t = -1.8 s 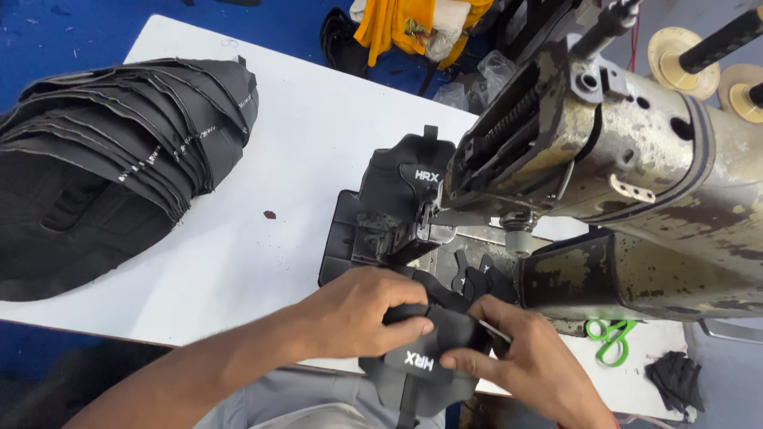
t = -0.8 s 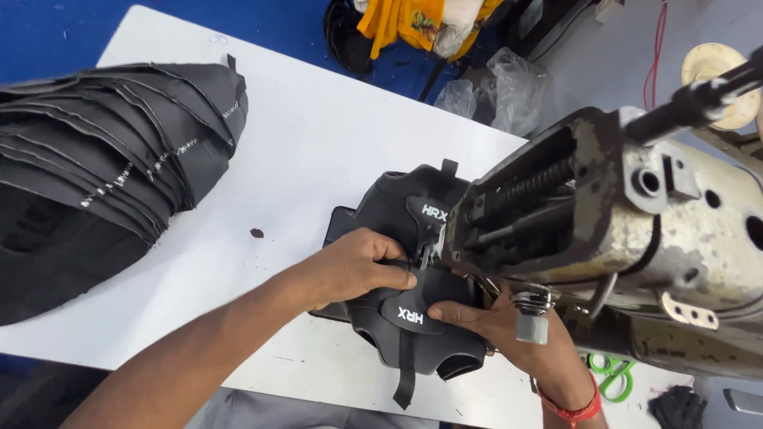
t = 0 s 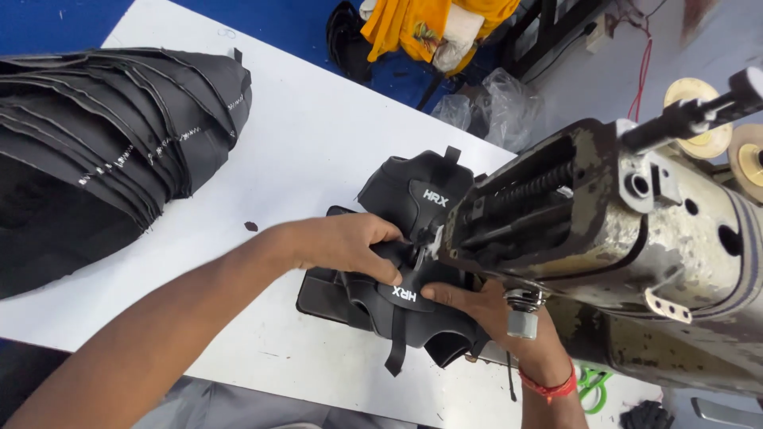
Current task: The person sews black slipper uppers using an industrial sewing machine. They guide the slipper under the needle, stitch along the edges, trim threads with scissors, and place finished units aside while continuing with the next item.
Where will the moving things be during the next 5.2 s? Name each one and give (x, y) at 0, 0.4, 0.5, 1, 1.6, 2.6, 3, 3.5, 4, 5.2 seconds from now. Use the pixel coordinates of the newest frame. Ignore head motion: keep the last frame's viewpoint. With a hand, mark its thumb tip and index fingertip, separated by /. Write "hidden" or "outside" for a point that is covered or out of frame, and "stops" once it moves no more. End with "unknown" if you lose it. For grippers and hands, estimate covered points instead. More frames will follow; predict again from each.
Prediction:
black HRX slipper upper: (408, 303) (401, 296) (401, 292) (393, 282) (401, 287) (400, 264) (394, 253) (394, 258) (396, 252) (386, 300)
left hand: (394, 284)/(403, 265) (390, 272)/(398, 251) (388, 263)/(398, 250) (392, 217)/(394, 165) (396, 282)/(381, 217) (400, 259)/(388, 203) (392, 265)/(354, 213) (395, 284)/(355, 226) (401, 282)/(365, 212) (322, 263)/(319, 256)
right hand: (421, 288)/(436, 278) (428, 289)/(436, 259) (424, 284)/(436, 254) (416, 283)/(434, 270) (429, 282)/(442, 265) (454, 262)/(436, 246) (448, 229)/(443, 211) (439, 222)/(433, 207) (445, 233)/(434, 220) (536, 318)/(508, 343)

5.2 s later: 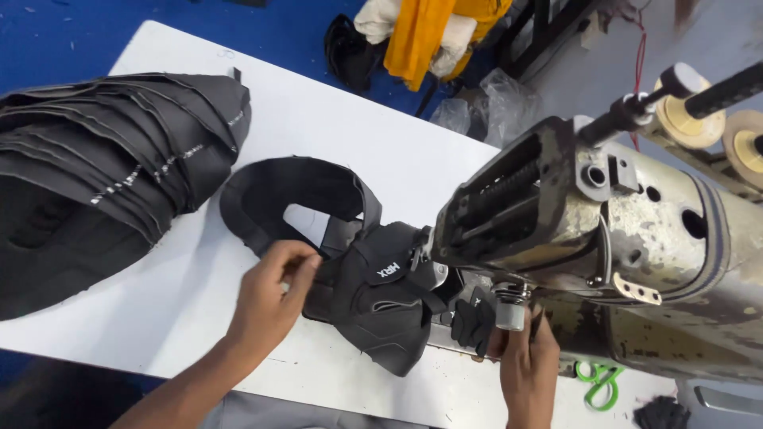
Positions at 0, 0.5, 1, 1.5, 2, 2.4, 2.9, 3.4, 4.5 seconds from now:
black HRX slipper upper: (384, 296) (384, 296) (346, 313) (346, 309) (359, 301) (371, 292) (390, 300) stops
black HRX slipper upper: (300, 205) (278, 199) (259, 216) (258, 215) (280, 187) (294, 40) hidden hidden hidden
green-handled thread snips: hidden (472, 373) (451, 353) (426, 330) (397, 302) (476, 325) (468, 316) (462, 331) (473, 297)
left hand: (315, 263)/(313, 258) (320, 256)/(322, 233) (311, 266)/(318, 229) (315, 271)/(320, 230) (262, 249)/(243, 224) (349, 279)/(359, 209) (376, 315)/(382, 249) (383, 294)/(381, 252) (384, 290)/(379, 251)
right hand: (527, 304)/(503, 331) (459, 373)/(474, 356) (343, 262)/(381, 267) (345, 261)/(384, 268) (360, 284)/(399, 274) (453, 322)/(450, 305) (429, 305)/(445, 269) (479, 290)/(477, 285) (447, 303)/(429, 279)

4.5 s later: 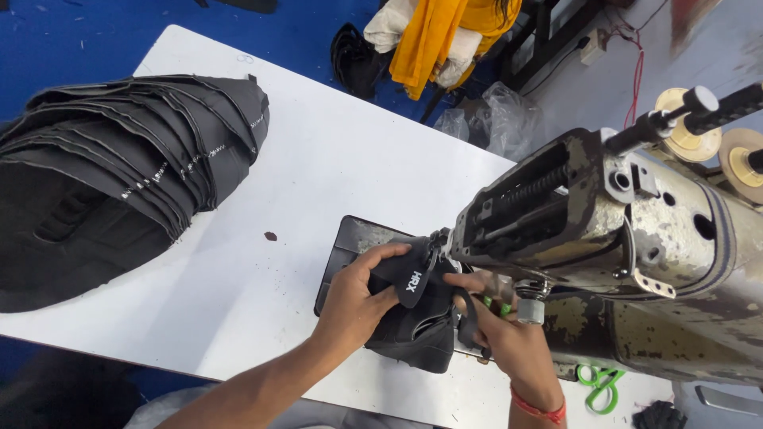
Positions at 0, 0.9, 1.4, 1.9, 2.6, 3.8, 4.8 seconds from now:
green-handled thread snips: (496, 298) (475, 291) (480, 291) (483, 288) (485, 292) (493, 298) (489, 339)
left hand: (413, 287)/(408, 250) (410, 275)/(412, 254) (421, 282)/(414, 254) (422, 279)/(413, 252) (425, 281)/(413, 255) (423, 282)/(412, 254) (429, 282)/(411, 252)
right hand: (470, 303)/(454, 280) (433, 296)/(449, 303) (443, 291)/(449, 286) (447, 286)/(445, 279) (449, 287)/(447, 283) (455, 289)/(456, 284) (492, 285)/(472, 280)

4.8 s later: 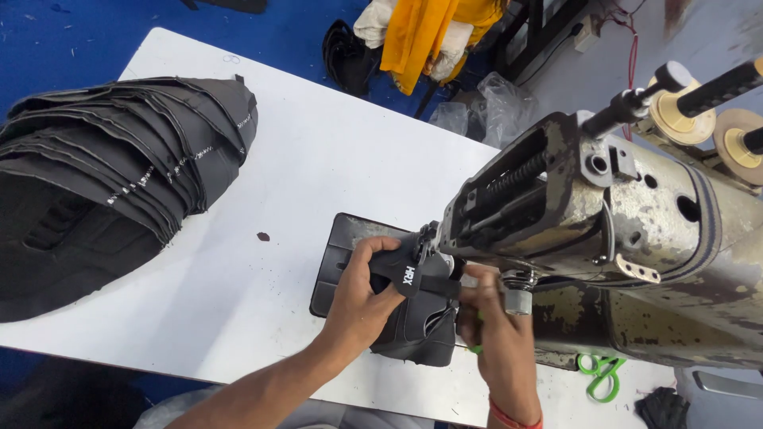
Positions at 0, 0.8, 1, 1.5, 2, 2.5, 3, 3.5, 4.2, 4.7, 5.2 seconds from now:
black HRX slipper upper: (415, 300) (413, 299) (411, 298) (405, 295) (404, 287) (403, 277) (405, 267) (400, 256) (409, 242) (403, 234) (406, 231)
green-handled thread snips: (478, 334) (487, 292) (489, 289) (470, 280) (473, 281) (470, 277) (457, 310) (443, 345) (424, 329) (443, 309) (425, 315)
left hand: (415, 278)/(397, 249) (415, 277)/(399, 248) (414, 276)/(395, 246) (389, 262)/(386, 246) (407, 269)/(400, 261) (404, 254)/(398, 245) (406, 249)/(401, 235) (406, 272)/(401, 238) (411, 264)/(401, 214) (410, 253)/(401, 212) (410, 240)/(405, 207)
right hand: (479, 279)/(460, 274) (453, 280)/(449, 272) (467, 272)/(459, 262) (429, 274)/(439, 261) (431, 274)/(444, 260) (431, 260)/(439, 273) (435, 260)/(449, 274) (404, 322)/(431, 292) (412, 308)/(430, 279) (431, 291)/(438, 257) (414, 296)/(431, 263)

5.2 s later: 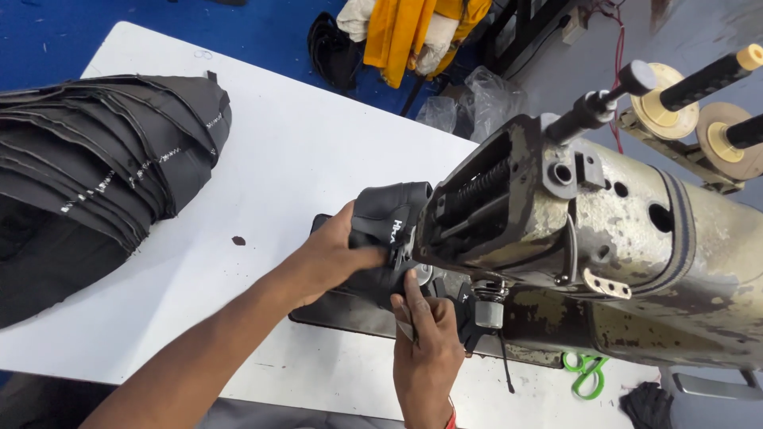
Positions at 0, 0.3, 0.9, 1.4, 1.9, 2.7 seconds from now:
black HRX slipper upper: (386, 238) (363, 259) (372, 279) (383, 268) (393, 257) (386, 242)
green-handled thread snips: (407, 325) (463, 327) (416, 342) hidden hidden hidden
left hand: (389, 249)/(386, 213) (363, 287)/(353, 327) (382, 259)/(391, 232) (379, 285)/(394, 236) (384, 273)/(387, 233) (404, 234)/(429, 208)
right hand: (396, 305)/(413, 271) (450, 300)/(452, 274) (413, 315)/(408, 281) (428, 303)/(416, 280) (434, 288)/(422, 267) (436, 291)/(428, 270)

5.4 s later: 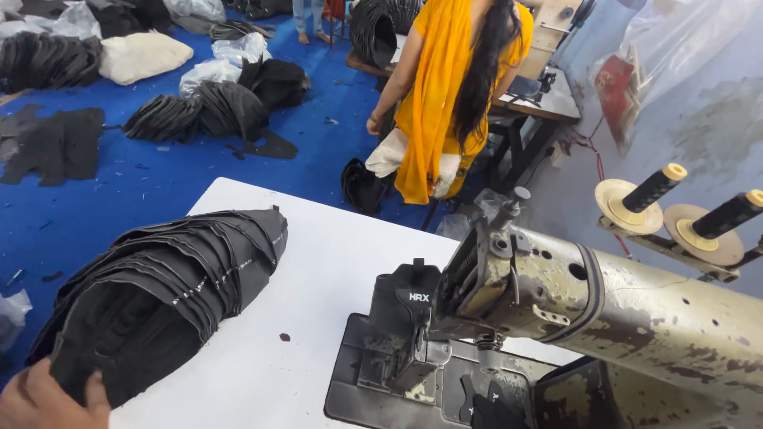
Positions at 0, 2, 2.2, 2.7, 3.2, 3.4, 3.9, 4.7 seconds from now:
black HRX slipper upper: (125, 334) outside outside outside outside outside outside outside
green-handled thread snips: hidden hidden outside outside outside outside outside (475, 418)
left hand: (94, 379)/(40, 370) outside outside/(405, 424) outside/(418, 406) outside/(415, 427) outside/(415, 428) outside/(409, 423) (418, 420)/(409, 405)

